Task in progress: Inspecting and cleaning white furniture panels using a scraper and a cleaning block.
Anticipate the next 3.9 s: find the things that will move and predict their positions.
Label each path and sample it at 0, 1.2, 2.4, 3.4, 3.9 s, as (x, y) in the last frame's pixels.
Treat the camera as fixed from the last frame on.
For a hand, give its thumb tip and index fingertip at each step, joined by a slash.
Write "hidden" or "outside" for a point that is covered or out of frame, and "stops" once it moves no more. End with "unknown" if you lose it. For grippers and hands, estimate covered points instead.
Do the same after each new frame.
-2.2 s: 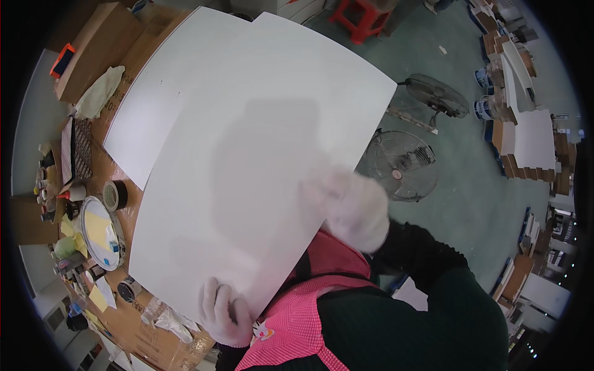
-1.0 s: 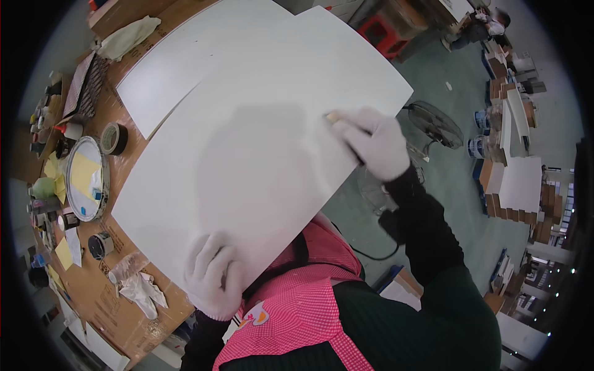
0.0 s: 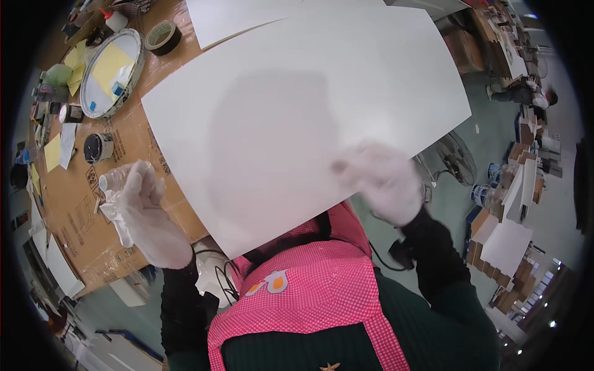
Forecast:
black-handled scraper: (345, 170) (241, 181) (381, 65) (281, 49) (394, 15)
left hand: (130, 204)/(140, 171) (121, 223)/(121, 195) (241, 208)/(212, 177) (281, 224)/(276, 219) (272, 219)/(274, 214)
right hand: (352, 176)/(337, 165) (240, 182)/(228, 170) (362, 45)/(363, 39) (271, 34)/(271, 25) (390, 8)/(387, 3)

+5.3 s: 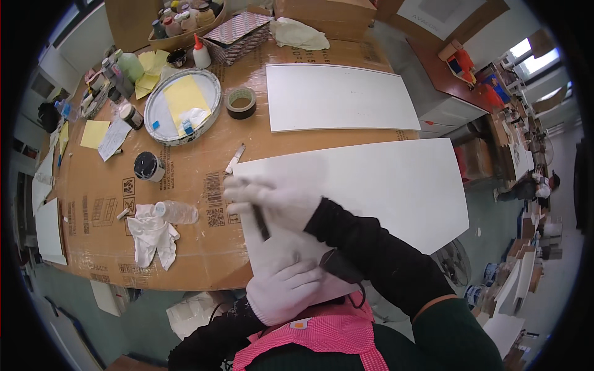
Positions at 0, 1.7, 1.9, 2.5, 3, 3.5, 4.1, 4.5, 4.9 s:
black-handled scraper: (260, 221) (290, 261) (283, 300) (433, 164) (410, 190) (375, 226) (325, 221) (303, 256) (296, 257)
blue cleaning block: (187, 127) (187, 127) (187, 127) (187, 127) (187, 127) (187, 127) (182, 130) (200, 122) (219, 131)
left hand: (310, 290)/(316, 282) (144, 295)/(167, 275) (173, 292)/(162, 242) (258, 256)/(243, 220) (273, 249)/(267, 215) (216, 224)/(220, 226) (192, 125)/(176, 134) (194, 132)/(194, 118) (272, 212)/(253, 197)
right hand: (252, 187)/(238, 190) (273, 238)/(263, 248) (259, 291)/(254, 300) (438, 148)/(433, 147) (488, 214)/(484, 209) (370, 203)/(367, 218) (315, 204)/(320, 218) (301, 243)/(308, 233) (278, 209)/(255, 196)

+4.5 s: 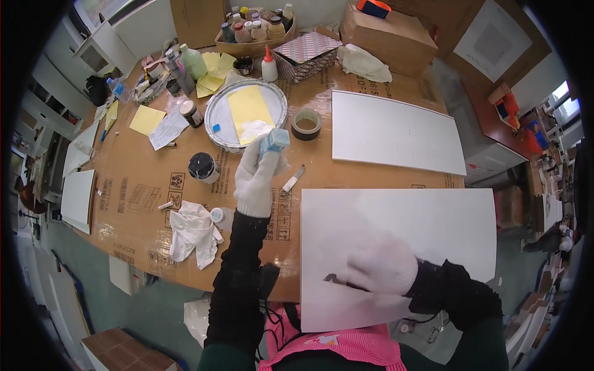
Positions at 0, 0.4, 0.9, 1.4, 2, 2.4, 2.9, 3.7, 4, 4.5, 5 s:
blue cleaning block: (275, 141) (292, 154) (315, 170) (316, 174) (343, 173) (347, 182) (386, 182) (486, 178) stops
left hand: (267, 149)/(266, 135) (336, 241)/(319, 224) (365, 305)/(370, 277) (368, 302)/(369, 275) (369, 308)/(370, 278) (363, 309)/(368, 281) (357, 309)/(366, 284) (354, 304)/(365, 282) (350, 304)/(360, 284) (348, 304)/(357, 285) (348, 305)/(355, 287)
right hand: (350, 271)/(357, 263) (344, 239)/(329, 225) (314, 175)/(311, 162) (312, 183)/(313, 165) (337, 182)/(339, 161) (345, 190)/(347, 172) (385, 188)/(393, 172) (480, 178)/(487, 174) (494, 175)/(498, 174) (488, 179)/(494, 174) (486, 180)/(491, 173)

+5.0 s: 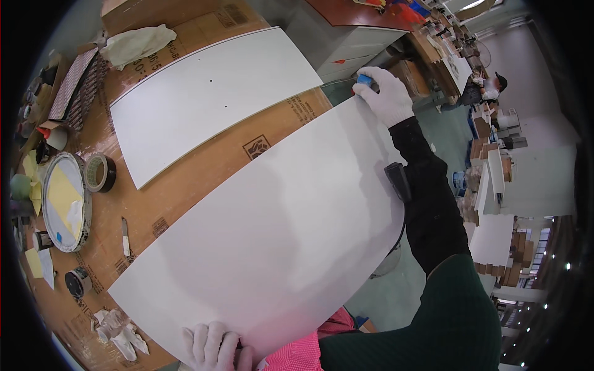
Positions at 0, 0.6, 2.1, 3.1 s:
blue cleaning block: (364, 82) (363, 83) (328, 98) (377, 74)
right hand: (359, 86)/(363, 72) (360, 90)/(360, 72) (316, 104)/(330, 91) (362, 74)/(377, 70)

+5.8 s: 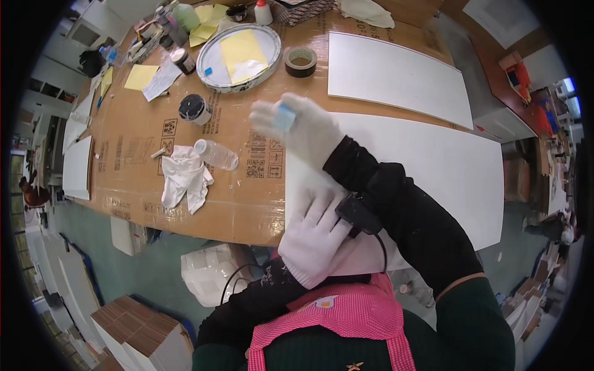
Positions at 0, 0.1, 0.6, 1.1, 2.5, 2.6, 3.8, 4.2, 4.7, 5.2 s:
large white furniture panel: (408, 185) (408, 185) (408, 185) (408, 185) (419, 185) (420, 186) (390, 183) (390, 185) (388, 181) (387, 178)
blue cleaning block: (283, 118) (271, 172) (413, 121) (442, 214) (482, 164) (489, 180) (483, 263) stops
left hand: (349, 237)/(350, 213) (337, 255)/(339, 231) (310, 288)/(313, 281) (226, 213)/(229, 207) (268, 163)/(272, 151) (260, 162)/(260, 148) (237, 143)/(236, 131) (249, 138)/(247, 127) (249, 134)/(247, 122) (257, 133)/(253, 120)
right hand: (293, 99)/(285, 106) (271, 149)/(261, 164) (423, 114)/(395, 111) (446, 203)/(417, 195) (489, 160)/(487, 167) (497, 180)/(492, 186) (481, 265)/(490, 259) (481, 264)/(488, 257) stops

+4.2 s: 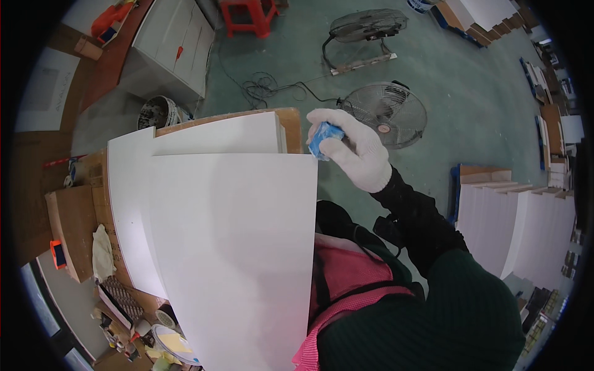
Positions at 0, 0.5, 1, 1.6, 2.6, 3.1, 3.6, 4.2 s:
large white furniture panel: (237, 257) (233, 260) (230, 262) (232, 258) (236, 256) (210, 285) (148, 365) (253, 327)
blue cleaning block: (325, 140) (323, 133) (316, 143) (332, 131) (333, 113) (191, 126) (45, 103) (204, 27)
left hand: (228, 357)/(221, 355) (225, 357)/(218, 355) (223, 353)/(215, 351) (222, 352)/(214, 349) (227, 352)/(222, 350) outside/(227, 369) outside outside
right hand: (323, 146)/(312, 119) (317, 138)/(312, 115) (314, 148)/(305, 122) (322, 138)/(321, 111) (330, 107)/(328, 100) (179, 100)/(182, 126) (46, 85)/(39, 139) (197, 22)/(171, 44)

